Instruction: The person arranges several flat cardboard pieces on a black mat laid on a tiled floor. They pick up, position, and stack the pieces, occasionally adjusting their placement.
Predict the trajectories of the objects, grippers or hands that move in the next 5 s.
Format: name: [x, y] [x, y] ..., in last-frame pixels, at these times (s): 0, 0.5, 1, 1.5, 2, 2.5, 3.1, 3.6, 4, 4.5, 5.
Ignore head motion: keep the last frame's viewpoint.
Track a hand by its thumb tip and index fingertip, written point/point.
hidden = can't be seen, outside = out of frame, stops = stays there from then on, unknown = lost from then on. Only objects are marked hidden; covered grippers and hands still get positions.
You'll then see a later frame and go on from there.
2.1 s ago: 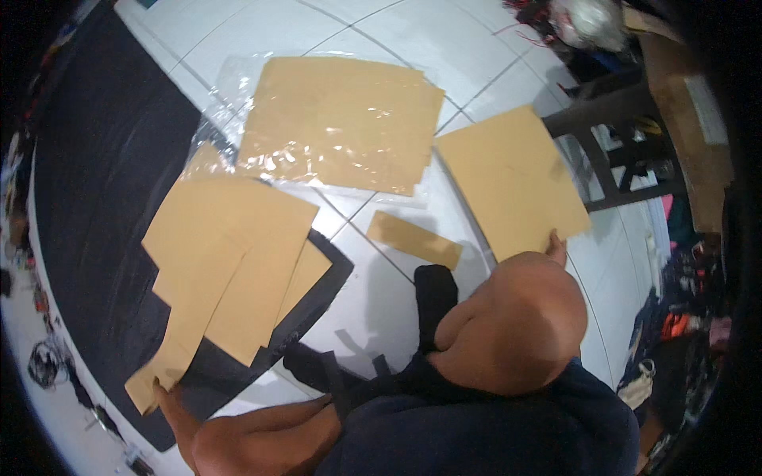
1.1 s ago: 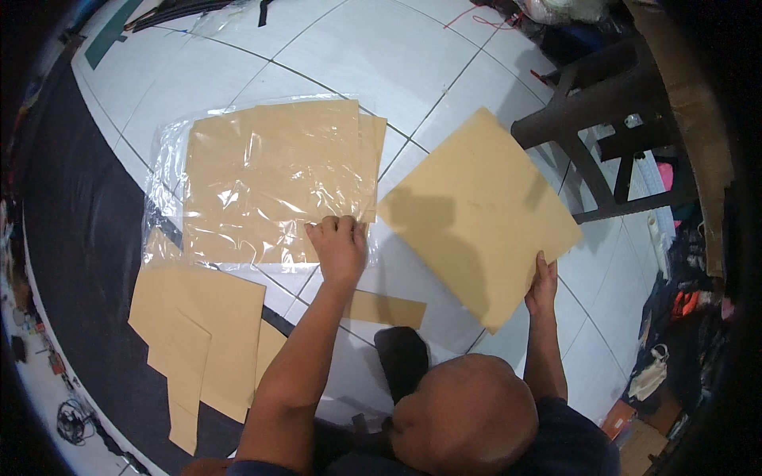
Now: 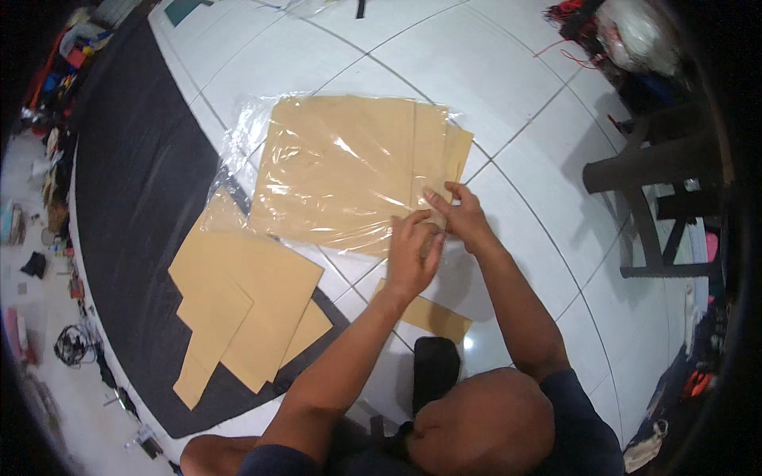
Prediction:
clear plastic bag of cardboard patterns: [348, 174] [376, 136] [484, 105] [459, 122] stops
long tan cardboard strip: [214, 339] [214, 339] [217, 345] [222, 335] [222, 335] [220, 340] [218, 337] [224, 327] [218, 325] [229, 340] [214, 347]
large tan cardboard sheet with center fold: [262, 297] [262, 297] [262, 297] [262, 297] [262, 297] [241, 286] [230, 291] [244, 276] [258, 253] [303, 168] [268, 211]
stack of tan cardboard sheets: [307, 327] [307, 327] [307, 327] [307, 327] [307, 327] [255, 329] [231, 325] [251, 313] [269, 283] [306, 200] [273, 230]
left hand: [438, 238]/[433, 229] [285, 304]/[281, 291] [222, 397]/[210, 383] [238, 358]/[223, 353] [248, 355]/[236, 351] [252, 349]/[249, 341] [251, 349]/[251, 334] [227, 342]/[241, 334] [216, 338]/[223, 335] [229, 356]/[232, 355] [207, 372]/[208, 367]
right hand: [431, 190]/[444, 189] [474, 116]/[475, 114] [571, 133]/[597, 148] [366, 243]/[354, 217] [313, 237]/[321, 192] [317, 262]/[343, 244] [300, 326]/[313, 316] [298, 313]/[304, 294] [324, 292]/[333, 268] [360, 205]/[369, 194] [323, 254]/[342, 247]

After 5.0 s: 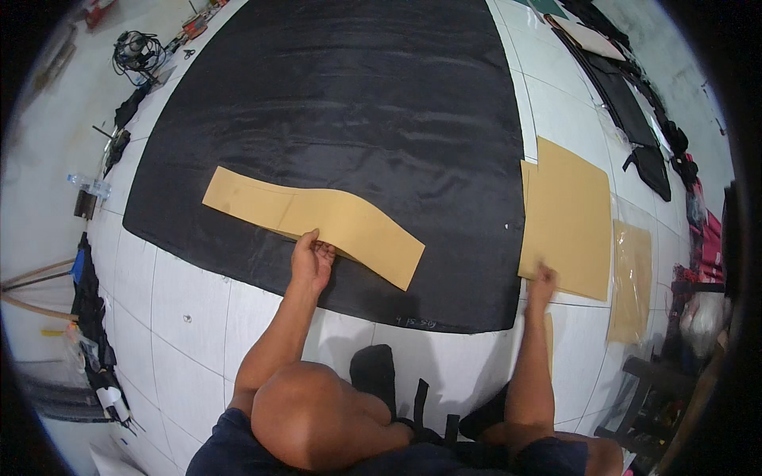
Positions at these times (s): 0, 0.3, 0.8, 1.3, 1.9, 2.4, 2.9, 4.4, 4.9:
long tan cardboard strip: [318, 215] [324, 204] [341, 194] [347, 189] [348, 236] [358, 265] [347, 260] [349, 267] [347, 270]
stack of tan cardboard sheets: [532, 220] [521, 199] stops
left hand: [314, 231]/[317, 228] [329, 225]/[335, 214] [373, 230]/[390, 208] [242, 174]/[248, 160] [157, 203]/[135, 202] [250, 238]/[229, 226] [299, 249]/[270, 233] [260, 247]/[236, 234] [255, 248]/[234, 235]
right hand: [534, 264]/[533, 271] [431, 243]/[427, 244] [454, 239]/[419, 241] [542, 248]/[536, 232] [520, 279]/[518, 279] [503, 283]/[504, 281] [526, 286]/[527, 282] [504, 296]/[508, 302] [497, 308]/[509, 294]

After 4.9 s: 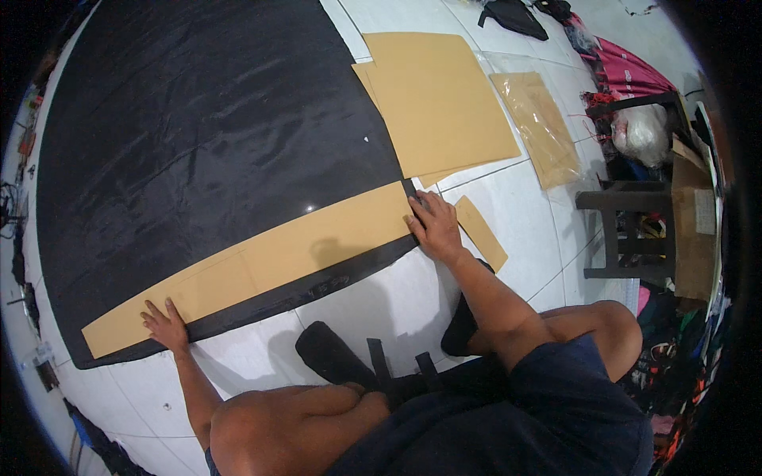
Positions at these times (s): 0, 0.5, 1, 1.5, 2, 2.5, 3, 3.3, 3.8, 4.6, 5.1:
long tan cardboard strip: [250, 267] [242, 270] [233, 274] stops
large tan cardboard sheet with center fold: [438, 102] [438, 102] [425, 95] [435, 90] [437, 75] [556, 14] outside [324, 178] [298, 207] [298, 206] [289, 208]
stack of tan cardboard sheets: [371, 89] [371, 89] [371, 89] [371, 89] [371, 89] [371, 89] [371, 89] [371, 89] [371, 89] [462, 81] [445, 65]
left hand: [168, 300]/[146, 301] [168, 302]/[146, 303] [174, 302]/[151, 303] [179, 294]/[153, 298] [176, 294]/[152, 297] [166, 298]/[145, 299] [103, 235]/[143, 216] [141, 232]/[184, 205] [242, 268]/[238, 247] [247, 266]/[242, 251] [245, 266]/[243, 253]
right hand: [411, 219]/[416, 198] [430, 178]/[420, 151] [443, 173]/[437, 157] [459, 162]/[451, 149] [496, 116]/[496, 106] [599, 12]/[596, 8] [473, 2]/outside [372, 194]/[342, 203] [465, 162]/[446, 139] [451, 153]/[436, 131] [454, 133]/[443, 115]

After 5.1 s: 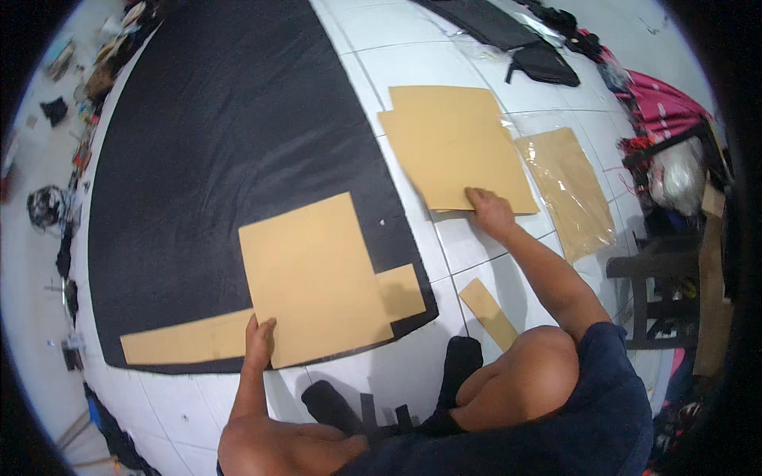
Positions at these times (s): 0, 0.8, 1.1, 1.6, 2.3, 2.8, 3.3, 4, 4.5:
long tan cardboard strip: [220, 337] [220, 337] [220, 337] [220, 337] [220, 337] [220, 337] [277, 328] [276, 337] [265, 340]
large tan cardboard sheet with center fold: [313, 280] [330, 279] [334, 277] [303, 261] [225, 198] [245, 128] [292, 196] [295, 207] [295, 207]
stack of tan cardboard sheets: [455, 150] [255, 91] [250, 88] stops
left hand: [275, 319]/[276, 307] [274, 318]/[284, 313] [279, 318]/[289, 313] [279, 317]/[285, 297] [82, 267]/[79, 241] [184, 225]/[192, 203] [275, 304]/[280, 293] [266, 328]/[254, 309] [259, 338]/[237, 315]
right hand: [480, 210]/[470, 191] [300, 118]/[264, 106] [279, 229]/[269, 204] [263, 347]/[276, 272] [362, 176]/[365, 160] [392, 296]/[382, 267] [394, 311]/[396, 286] [403, 304]/[404, 266] [405, 308]/[406, 283]

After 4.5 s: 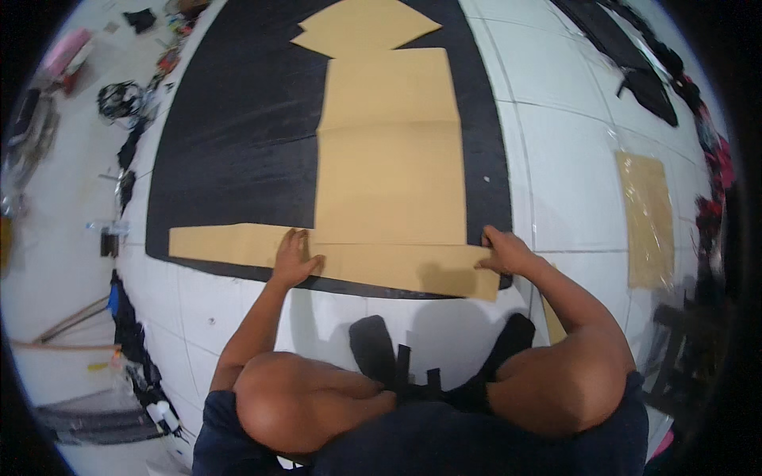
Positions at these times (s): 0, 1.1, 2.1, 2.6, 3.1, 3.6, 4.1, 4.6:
long tan cardboard strip: [331, 261] [341, 258] [330, 237] [277, 243] [249, 218] outside hidden [671, 87]
small tan cardboard rectangle: [552, 321] [552, 321] [552, 321] [561, 294] [630, 256] [603, 101] hidden hidden
left hand: [321, 259]/[305, 231] [288, 258]/[278, 250] [219, 251]/[213, 253] [179, 260]/[172, 235] [141, 214]/[136, 198] unknown
right hand: [479, 269]/[486, 246] [519, 259]/[520, 255] [557, 296]/[576, 285] [554, 300]/[566, 295] [625, 252]/[620, 245] [598, 68]/[562, 57] unknown

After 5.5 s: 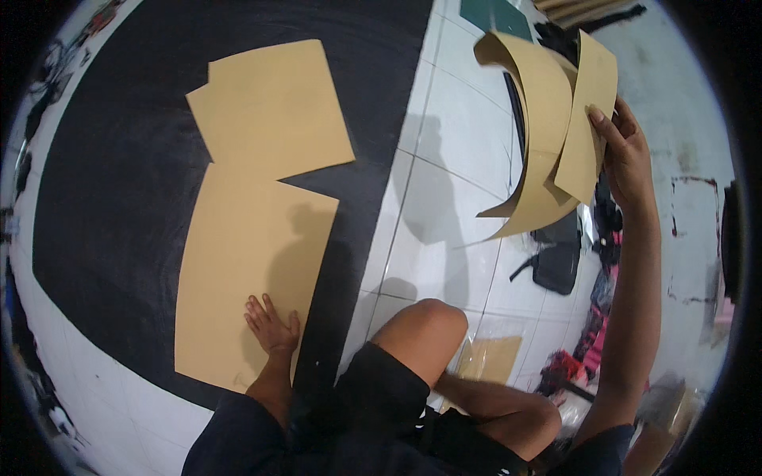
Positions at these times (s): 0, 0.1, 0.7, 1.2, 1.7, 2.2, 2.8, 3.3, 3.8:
long tan cardboard strip: [543, 131] [535, 117] [353, 54] [381, 60] stops
stack of tan cardboard sheets: [274, 109] [274, 109] [274, 109] [264, 126] [310, 77] [340, 75] stops
small tan cardboard rectangle: [588, 117] [580, 98] [363, 26] [345, 30] stops
left hand: [292, 313]/[262, 295] [298, 312]/[268, 292] [287, 325]/[262, 304] [300, 319]/[269, 306] [297, 314]/[266, 302] [257, 425]/[246, 429] [319, 411]/[306, 417] [307, 393]/[287, 407] unknown
right hand: [595, 110]/[591, 93] [589, 91]/[580, 71] [357, 18]/[353, 3] [236, 120]/[220, 111] [291, 104]/[275, 94] [328, 183]/[304, 173] [324, 219]/[298, 203] [334, 152]/[331, 125] unknown

